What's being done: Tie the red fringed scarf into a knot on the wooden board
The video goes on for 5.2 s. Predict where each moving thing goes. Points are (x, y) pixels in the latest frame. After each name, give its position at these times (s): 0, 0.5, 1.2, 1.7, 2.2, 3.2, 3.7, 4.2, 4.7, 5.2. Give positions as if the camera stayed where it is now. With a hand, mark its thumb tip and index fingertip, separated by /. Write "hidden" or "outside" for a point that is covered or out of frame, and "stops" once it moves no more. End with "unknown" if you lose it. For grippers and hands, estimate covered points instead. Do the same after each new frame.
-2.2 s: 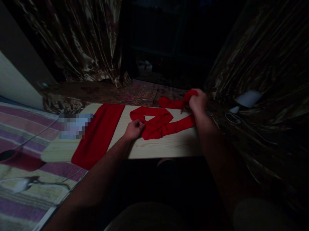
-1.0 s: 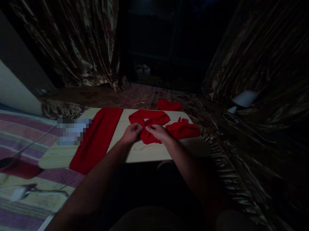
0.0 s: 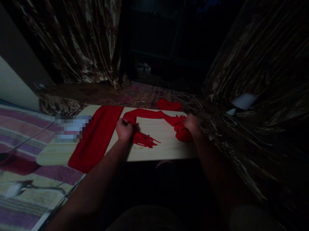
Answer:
left hand: (130, 125)/(128, 123) (137, 125)/(138, 126) (148, 127)/(144, 124) (151, 123)/(147, 123) (137, 110)/(138, 110) (144, 121)/(135, 120) (142, 121)/(134, 121) (142, 121)/(135, 121) (142, 122)/(135, 121) (140, 121)/(138, 119)
right hand: (184, 121)/(186, 119) (140, 142)/(140, 133) (149, 147)/(153, 143) (145, 147)/(147, 138) (152, 144)/(150, 137) (166, 140)/(156, 135) (172, 118)/(174, 116) unknown

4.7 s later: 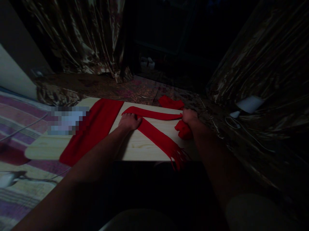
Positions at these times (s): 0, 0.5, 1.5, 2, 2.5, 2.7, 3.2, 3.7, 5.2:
left hand: (142, 119)/(135, 118) (140, 118)/(138, 116) (138, 116)/(135, 115) (138, 116)/(135, 109) stops
right hand: (183, 115)/(184, 113) (188, 110)/(188, 109) (185, 120)/(186, 116) unknown

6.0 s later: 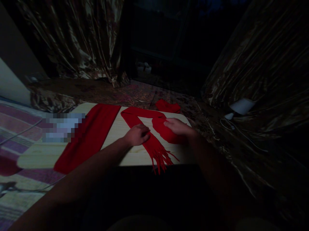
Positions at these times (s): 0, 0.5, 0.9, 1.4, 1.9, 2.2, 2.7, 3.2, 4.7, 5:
red fringed scarf: (153, 116) (149, 122) (149, 128) (149, 129) (149, 130) (149, 131) (147, 132) (148, 132) (149, 128) (152, 128)
left hand: (150, 136)/(152, 132) (148, 133)/(144, 115) (145, 129)/(144, 128) (136, 122)/(134, 127) (138, 131)/(137, 126) (138, 131)/(139, 127) (139, 129)/(141, 125) (140, 129)/(142, 126) (143, 129)/(144, 123) (146, 133)/(147, 123)
right hand: (164, 123)/(164, 127) (145, 125)/(144, 128) (163, 121)/(160, 118) (169, 116)/(168, 114) (158, 130)/(160, 132) (157, 146)/(161, 145) (168, 138)/(165, 139) (172, 138)/(167, 136) unknown

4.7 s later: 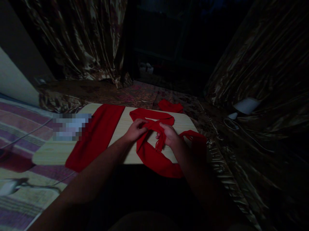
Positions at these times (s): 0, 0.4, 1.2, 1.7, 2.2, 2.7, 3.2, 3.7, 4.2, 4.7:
red fringed scarf: (153, 127) (155, 127) (153, 131) (153, 128) (152, 126) (153, 128) (154, 129) (158, 130) stops
left hand: (147, 129)/(148, 123) (150, 133)/(150, 123) (148, 129)/(151, 126) (148, 130)/(150, 126) (146, 127)/(147, 125) (146, 124)/(146, 124) (148, 128)/(148, 127) (147, 144)/(155, 139) (151, 153)/(157, 139) (150, 162)/(154, 140)

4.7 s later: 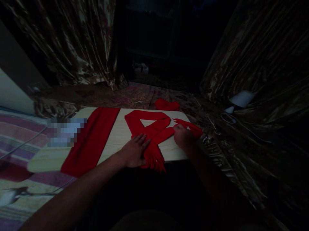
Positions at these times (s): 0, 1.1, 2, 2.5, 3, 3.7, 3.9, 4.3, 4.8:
red fringed scarf: (154, 132) (151, 134) (155, 133) (153, 135) (152, 135) (150, 134) (151, 134) (151, 132) (147, 132)
left hand: (147, 161)/(150, 140) (150, 166)/(150, 139) (148, 148)/(150, 132) (144, 134)/(143, 137) (142, 137)/(141, 134) unknown
right hand: (177, 133)/(174, 131) (152, 125)/(151, 124) (151, 122)/(148, 121) (151, 126)/(150, 124) (150, 131)/(149, 127) (152, 121)/(154, 118) (157, 118)/(159, 119) (161, 113)/(164, 113) (146, 123)/(145, 124)

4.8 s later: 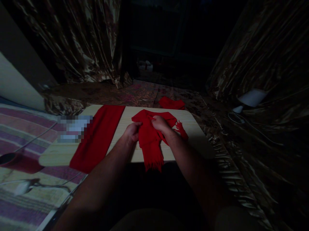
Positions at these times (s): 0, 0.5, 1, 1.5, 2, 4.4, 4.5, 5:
left hand: (144, 124)/(148, 121) (147, 123)/(149, 121) (143, 120)/(142, 121) (142, 131)/(147, 128) (144, 129)/(148, 126) (134, 123)/(129, 121) (136, 125)/(131, 124) (143, 134)/(145, 128)

